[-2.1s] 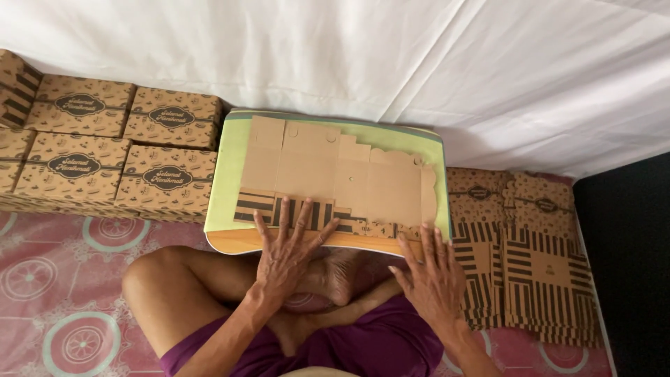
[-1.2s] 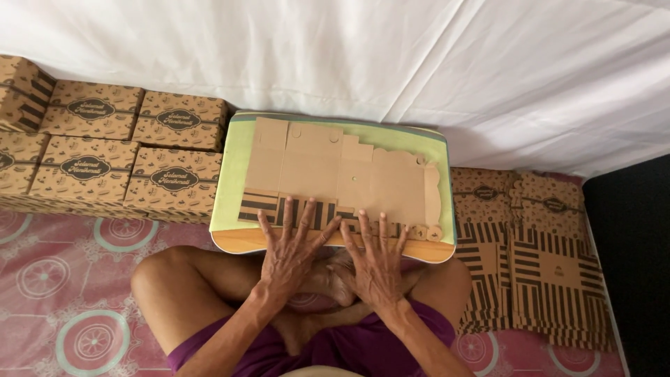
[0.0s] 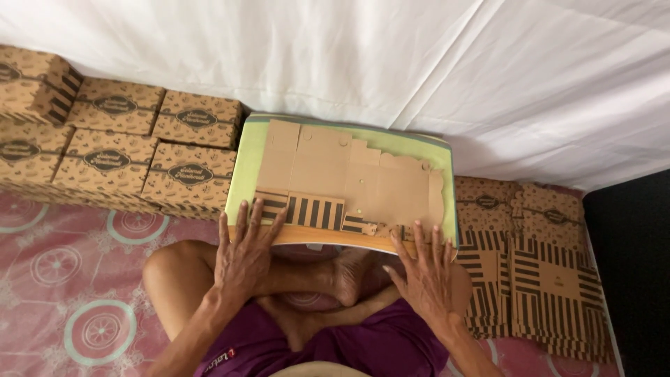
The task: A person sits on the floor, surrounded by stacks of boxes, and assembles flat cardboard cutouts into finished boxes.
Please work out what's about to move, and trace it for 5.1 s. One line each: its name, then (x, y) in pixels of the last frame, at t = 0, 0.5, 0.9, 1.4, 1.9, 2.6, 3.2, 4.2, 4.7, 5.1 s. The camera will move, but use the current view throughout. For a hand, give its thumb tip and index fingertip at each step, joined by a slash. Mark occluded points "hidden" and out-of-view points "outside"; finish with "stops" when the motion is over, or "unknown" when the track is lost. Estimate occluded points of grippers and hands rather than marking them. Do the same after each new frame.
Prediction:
left hand: (255, 242)/(283, 211) (337, 259)/(340, 226) (343, 262)/(355, 222) (318, 256)/(342, 226) (342, 257)/(357, 221) (310, 248)/(318, 211) (347, 263)/(355, 222) (353, 254)/(352, 204) (337, 265)/(360, 222) (331, 255)/(351, 223)
right hand: (387, 268)/(395, 232) (347, 266)/(358, 225) (354, 260)/(358, 222) (359, 264)/(359, 226) (355, 267)/(357, 224) (367, 265)/(359, 225) (369, 272)/(358, 224) (367, 272)/(371, 218) (366, 271)/(364, 215) (377, 273)/(367, 229)

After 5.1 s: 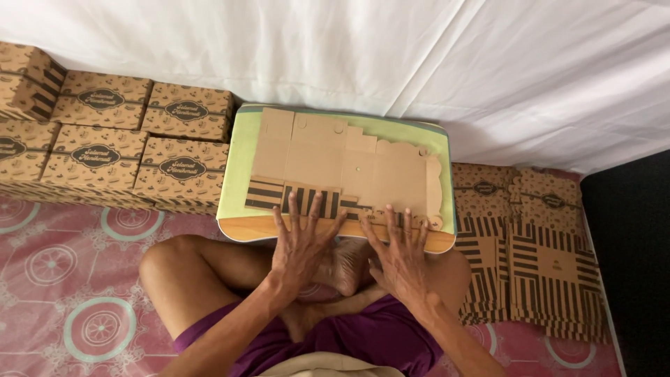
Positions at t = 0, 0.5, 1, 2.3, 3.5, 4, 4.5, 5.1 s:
brown printed cardboard box cutout: (344, 171) (346, 171) (350, 175) (342, 185) (339, 184) (334, 200) (332, 204) (329, 204)
left hand: (326, 248)/(346, 214) (308, 246)/(324, 210) (282, 239)/(273, 196) (266, 203)/(267, 198) (299, 141)/(298, 126) (305, 182)/(301, 170) (299, 196)/(299, 167) (330, 197)/(330, 165)
right hand: (373, 264)/(361, 220) (390, 262)/(384, 225) (400, 273)/(416, 229) (406, 237)/(399, 232) (389, 171)/(383, 162) (371, 180)/(376, 149) (357, 186)/(353, 173) (335, 201)/(332, 176)

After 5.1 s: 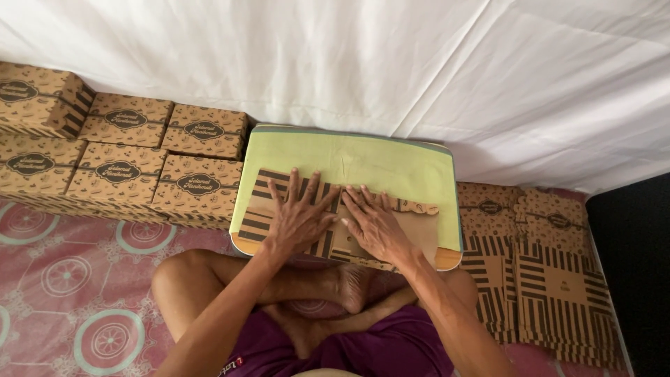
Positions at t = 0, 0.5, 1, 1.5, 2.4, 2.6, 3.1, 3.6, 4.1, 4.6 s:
left hand: (339, 215)/(340, 185) (328, 208)/(323, 179) (307, 192)/(277, 168) (324, 194)/(300, 167) (295, 186)/(266, 162) (298, 181)/(263, 161) (349, 202)/(348, 174) (349, 207)/(355, 182) stops
right hand: (344, 220)/(341, 195) (354, 217)/(352, 191) (353, 223)/(356, 193) (333, 229)/(343, 189) (334, 223)/(343, 184) (334, 223)/(342, 185) (335, 230)/(345, 186) (365, 239)/(375, 195) (378, 244)/(384, 203) (355, 237)/(364, 198)

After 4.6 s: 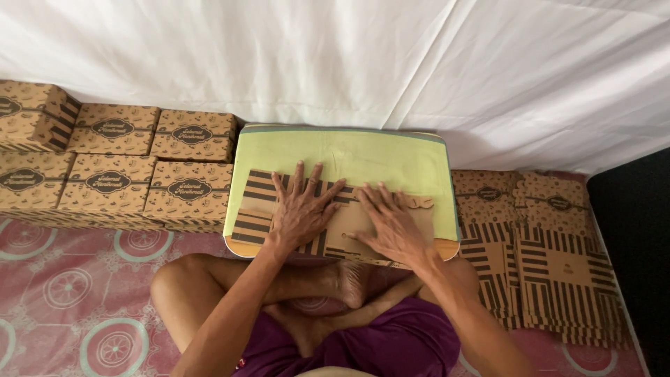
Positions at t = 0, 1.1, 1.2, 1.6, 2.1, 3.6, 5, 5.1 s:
left hand: (340, 204)/(345, 180) (341, 204)/(346, 180) (341, 204)/(345, 181) (340, 205)/(343, 181) (342, 205)/(343, 180) (329, 201)/(308, 173) (306, 205)/(288, 172) (305, 205)/(287, 173)
right hand: (350, 233)/(357, 193) (421, 227)/(429, 199) (414, 228)/(431, 199) (381, 212)/(386, 192) (344, 232)/(351, 187) (344, 237)/(353, 186) (371, 241)/(372, 196) (371, 242)/(372, 196)

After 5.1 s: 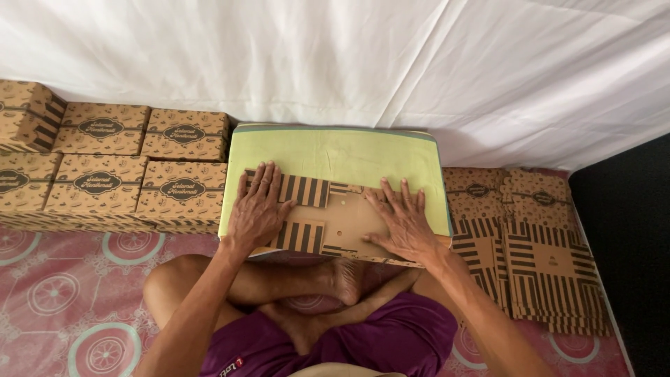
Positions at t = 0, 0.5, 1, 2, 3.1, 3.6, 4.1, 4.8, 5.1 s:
left hand: (297, 203)/(279, 171) (302, 204)/(290, 171) (324, 206)/(314, 176) (326, 206)/(328, 175) (326, 201)/(327, 171) (285, 196)/(279, 173) (336, 215)/(331, 184) (337, 213)/(337, 183) (339, 216)/(337, 186)
right hand: (363, 238)/(364, 193) (367, 228)/(377, 187) (346, 215)/(356, 176) (334, 224)/(332, 187) (329, 248)/(329, 192) (329, 240)/(330, 193) (337, 241)/(329, 191) (357, 267)/(353, 203) (358, 262)/(357, 200)

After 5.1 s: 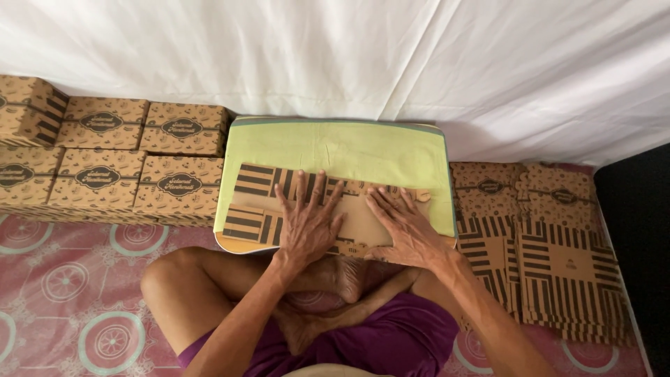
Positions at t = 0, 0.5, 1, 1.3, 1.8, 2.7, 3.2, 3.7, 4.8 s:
brown printed cardboard box cutout: (327, 212) (328, 213) (326, 219) (325, 220) (327, 217) (322, 195) stops
left hand: (344, 213)/(343, 182) (343, 211)/(338, 181) (336, 214)/(331, 183) (263, 202)/(269, 184) (231, 207)/(223, 208) (255, 183)/(245, 178) (354, 209)/(348, 170) (375, 212)/(365, 167) (368, 207)/(363, 170)
right hand: (363, 261)/(364, 196) (419, 231)/(437, 205) (421, 224)/(431, 212) (426, 222)/(435, 208) (425, 208)/(429, 195) (416, 193)/(427, 177) (376, 234)/(387, 166) (373, 229)/(380, 174) (376, 224)/(387, 169)

